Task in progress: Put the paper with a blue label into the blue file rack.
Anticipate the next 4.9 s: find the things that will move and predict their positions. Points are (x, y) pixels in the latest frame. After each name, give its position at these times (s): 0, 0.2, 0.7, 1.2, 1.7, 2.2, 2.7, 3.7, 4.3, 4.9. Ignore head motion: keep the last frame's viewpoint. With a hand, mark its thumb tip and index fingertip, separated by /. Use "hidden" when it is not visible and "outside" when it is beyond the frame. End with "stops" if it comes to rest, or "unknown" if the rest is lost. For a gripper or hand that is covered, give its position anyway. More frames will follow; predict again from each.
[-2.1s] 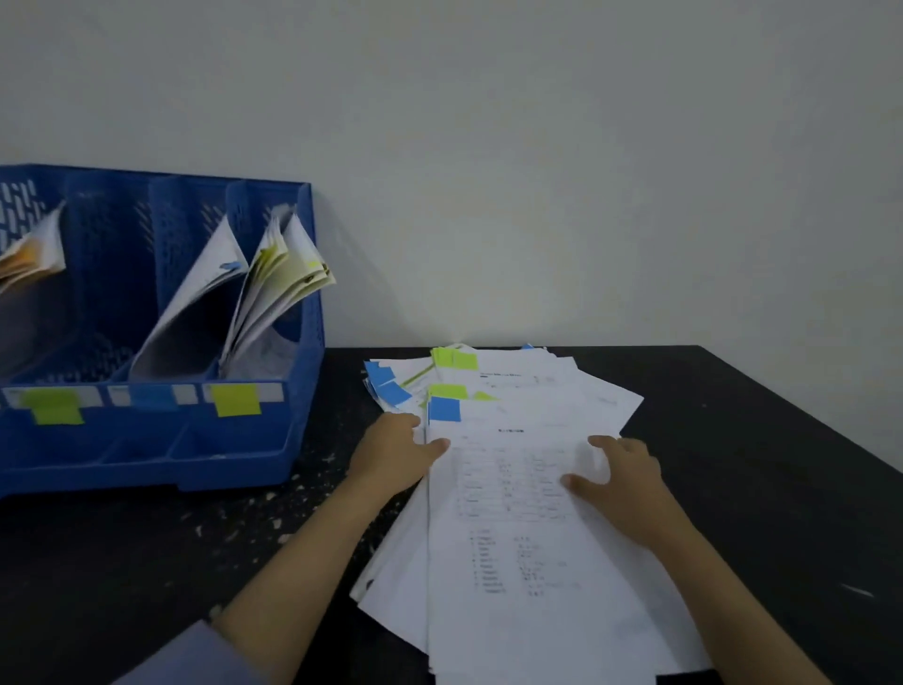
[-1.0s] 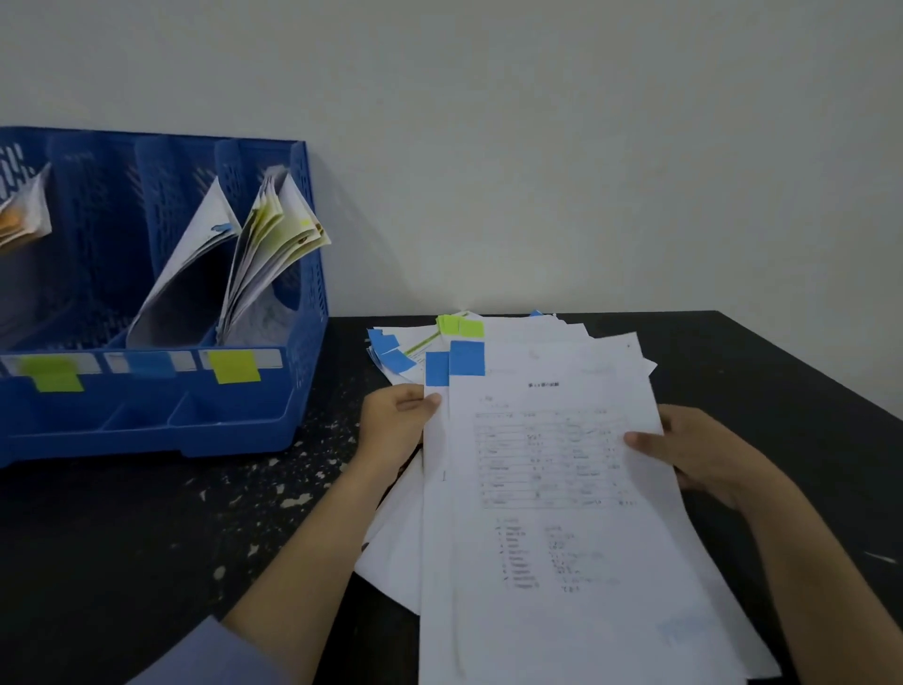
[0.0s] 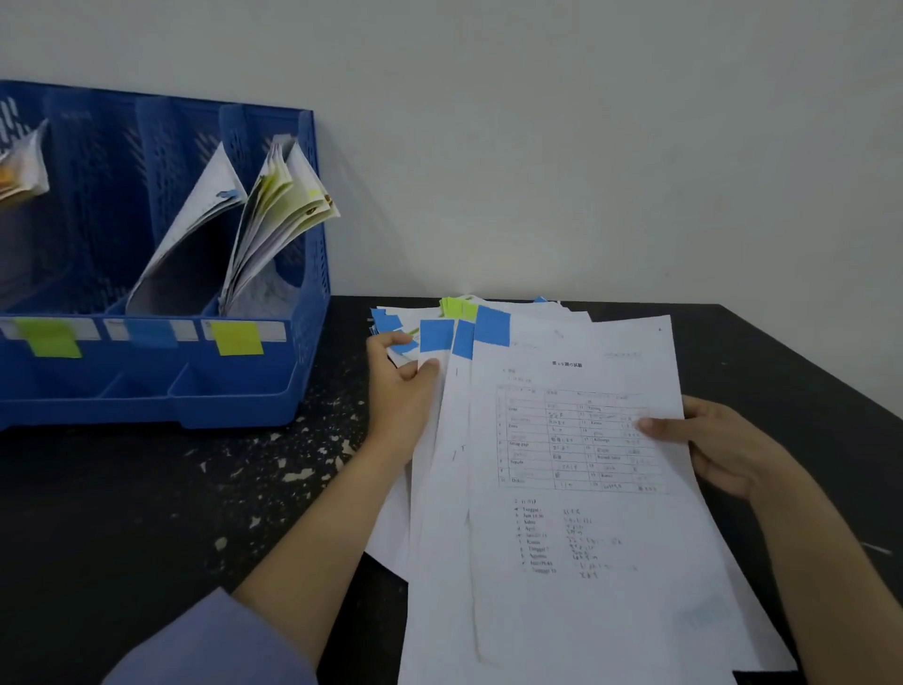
stack of papers with blue labels: (581, 494) (579, 490) (569, 476) (600, 483) (597, 473) (571, 458) (560, 428) (508, 249) (454, 312) (196, 305)
left hand: (430, 360)/(419, 339) (440, 337)/(454, 359) (446, 346)/(453, 360) (420, 343)/(386, 322) (411, 316)/(405, 315) (345, 79)/(336, 87) outside outside (376, 214)/(362, 164) (83, 172)/(63, 121)
right hand: (641, 431)/(628, 404) (639, 424)/(634, 403) (632, 413)/(615, 402) (641, 417)/(654, 406) (634, 411)/(645, 398) (627, 402)/(629, 383) (620, 365)/(622, 354) (629, 208)/(663, 169) (554, 230)/(556, 209) (325, 128)/(354, 57)

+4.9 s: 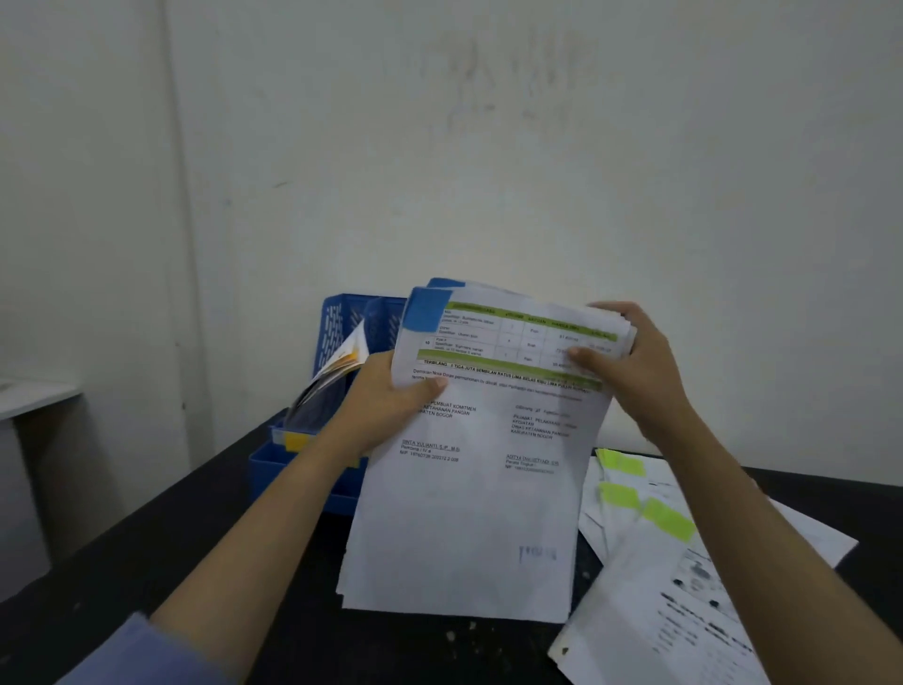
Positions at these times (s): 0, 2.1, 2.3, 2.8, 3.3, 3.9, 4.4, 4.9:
stack of papers with blue labels: (483, 452) (384, 335) (353, 339) (412, 336) (399, 363) (384, 375) (393, 380) (396, 384)
right hand: (566, 352)/(586, 314) (398, 220)/(388, 224) (389, 211)/(379, 216) (418, 239)/(409, 243) (399, 279)/(390, 283) (397, 317)/(394, 315) (414, 343)/(383, 310) (414, 350)/(398, 312)

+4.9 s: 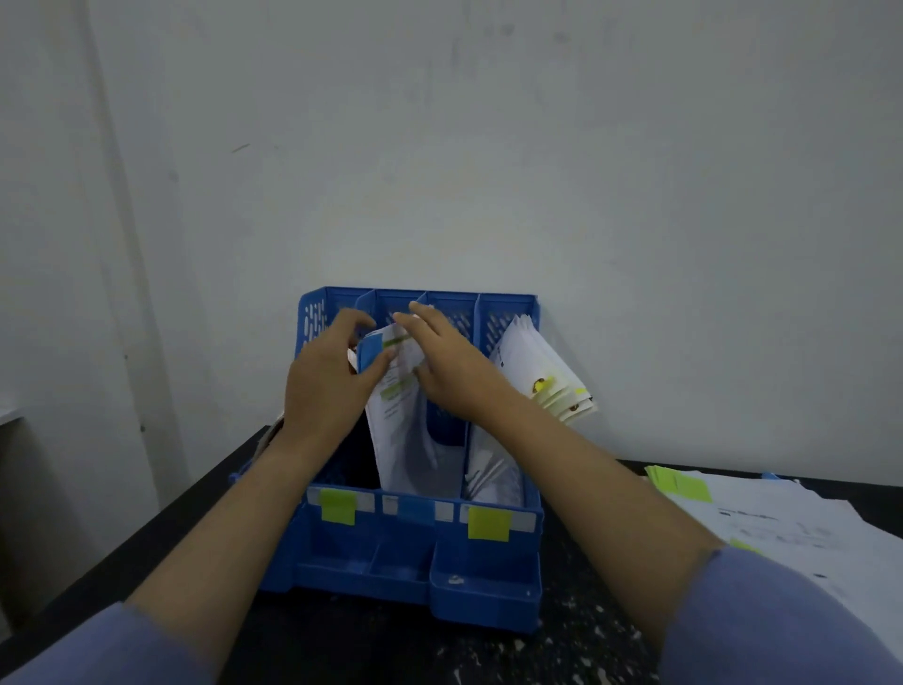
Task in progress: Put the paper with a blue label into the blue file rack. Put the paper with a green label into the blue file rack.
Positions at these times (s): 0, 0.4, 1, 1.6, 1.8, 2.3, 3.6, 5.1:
stack of papers with blue labels: (402, 417) (503, 438) stops
stack of worksheets with green labels: (832, 621) (832, 621) outside outside outside outside outside outside
left hand: (393, 350)/(373, 327) (556, 385)/(550, 375) (759, 629)/(709, 568) (765, 679)/(723, 591) (759, 665)/(732, 603) (759, 611)/(765, 616) (769, 615)/(784, 608) (804, 637)/(801, 615)
right hand: (423, 364)/(399, 312) (639, 430)/(622, 414) (881, 653)/(889, 630) outside/(849, 660) outside/(845, 660) outside/(878, 679) (867, 672)/(829, 617) (845, 664)/(870, 669)

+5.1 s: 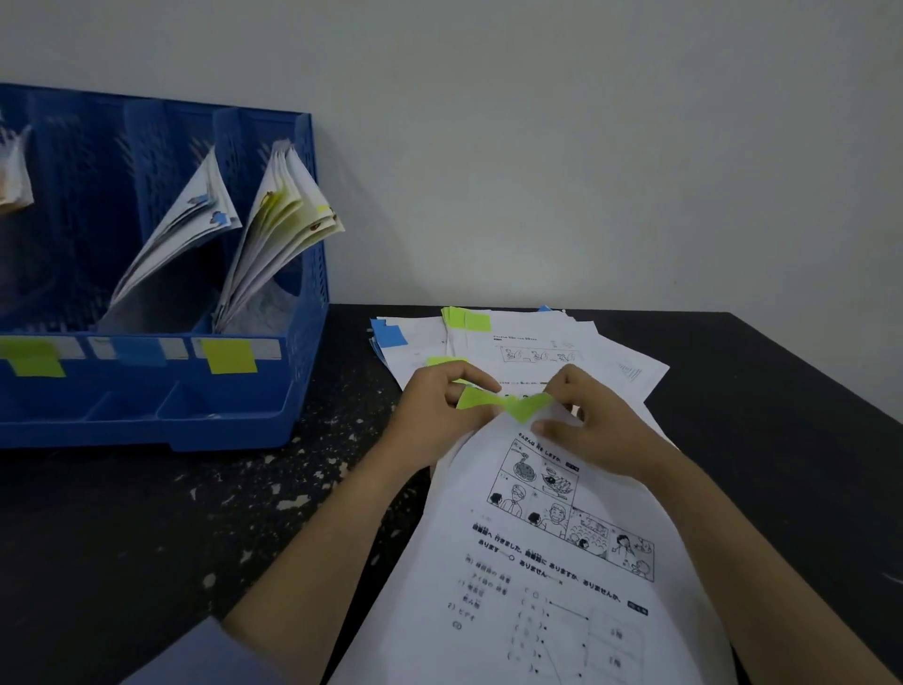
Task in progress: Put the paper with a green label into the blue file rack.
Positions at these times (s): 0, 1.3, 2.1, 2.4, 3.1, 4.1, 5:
stack of worksheets with green labels: (550, 558) (569, 552) (575, 547) (565, 528) (503, 384) (449, 342) (208, 356)
left hand: (500, 407)/(499, 391) (489, 419)/(488, 417) (472, 393)/(480, 394) (493, 336)/(509, 348) (412, 261)/(400, 231) (361, 294)/(284, 218) (11, 272)/(32, 228)
right hand: (530, 423)/(539, 420) (561, 424)/(553, 423) (565, 425)/(565, 424) (565, 408)/(565, 393) (623, 332)/(618, 306) (517, 354)/(530, 325) (347, 347)/(342, 295)

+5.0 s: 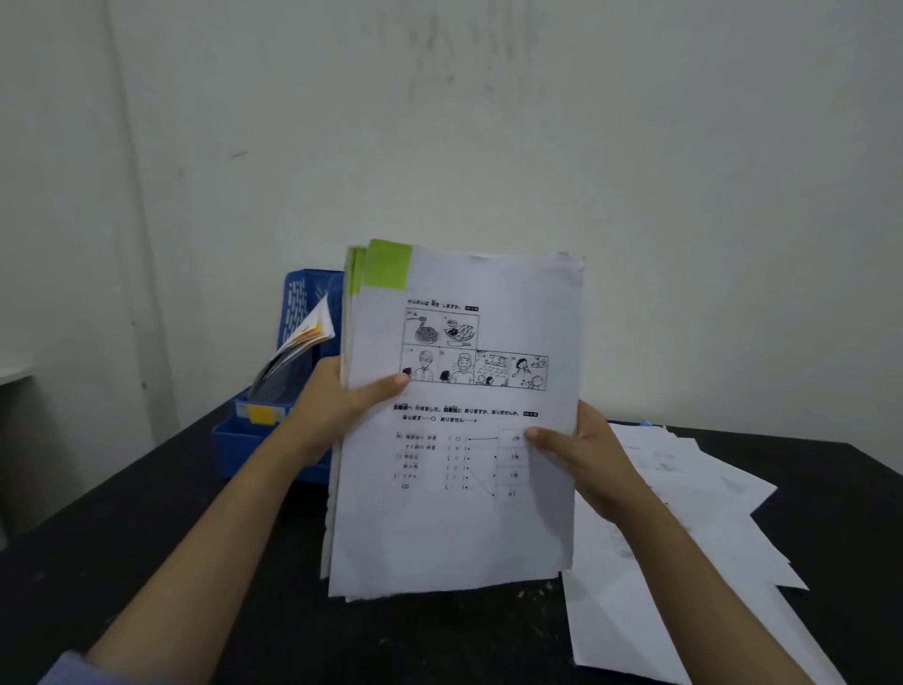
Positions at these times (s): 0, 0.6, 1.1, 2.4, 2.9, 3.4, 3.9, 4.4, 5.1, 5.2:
stack of worksheets with green labels: (459, 424) (274, 348) (254, 318) (327, 340) (342, 343) (341, 339) (356, 337) (342, 352) stops
left hand: (405, 378)/(403, 359) (229, 287)/(218, 288) (205, 264)/(200, 288) (310, 330)/(298, 338) (320, 313)/(323, 311) (330, 323)/(323, 314) (344, 342)/(342, 341) (321, 364)/(314, 370) (315, 325)/(314, 322) (331, 331)/(323, 320)
right hand: (522, 428)/(522, 397) (469, 422)/(482, 401) (417, 445)/(443, 402) (418, 453)/(440, 410) stops

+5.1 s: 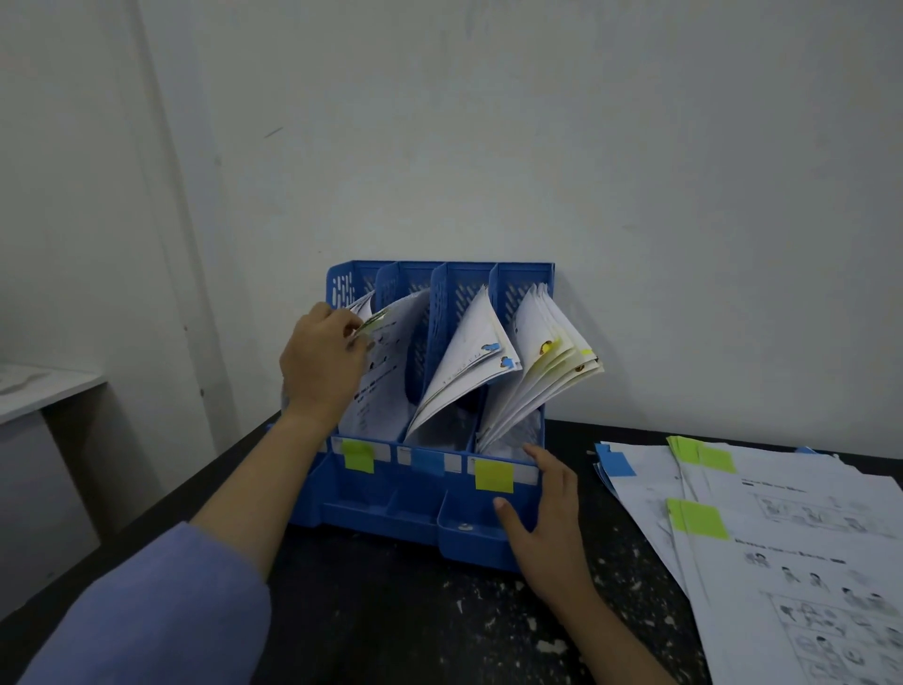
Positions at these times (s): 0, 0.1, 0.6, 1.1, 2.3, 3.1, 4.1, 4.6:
stack of worksheets with green labels: (384, 364) (391, 365) (410, 365) stops
comic sheet with green label: (811, 614) (811, 614) (811, 614) outside outside (464, 540) (270, 382) (261, 351)
left hand: (357, 334)/(356, 330) (376, 341)/(366, 327) (522, 394)/(522, 390) (702, 540)/(691, 517) (734, 505)/(719, 480) (408, 413)/(390, 388) (212, 282)/(194, 264) (189, 250)/(167, 226)
right hand: (494, 500)/(520, 447) (496, 499)/(521, 447) (627, 466)/(621, 463) (888, 678)/outside outside (631, 506)/(617, 518) (508, 515)/(524, 458) (459, 326)/(439, 302)

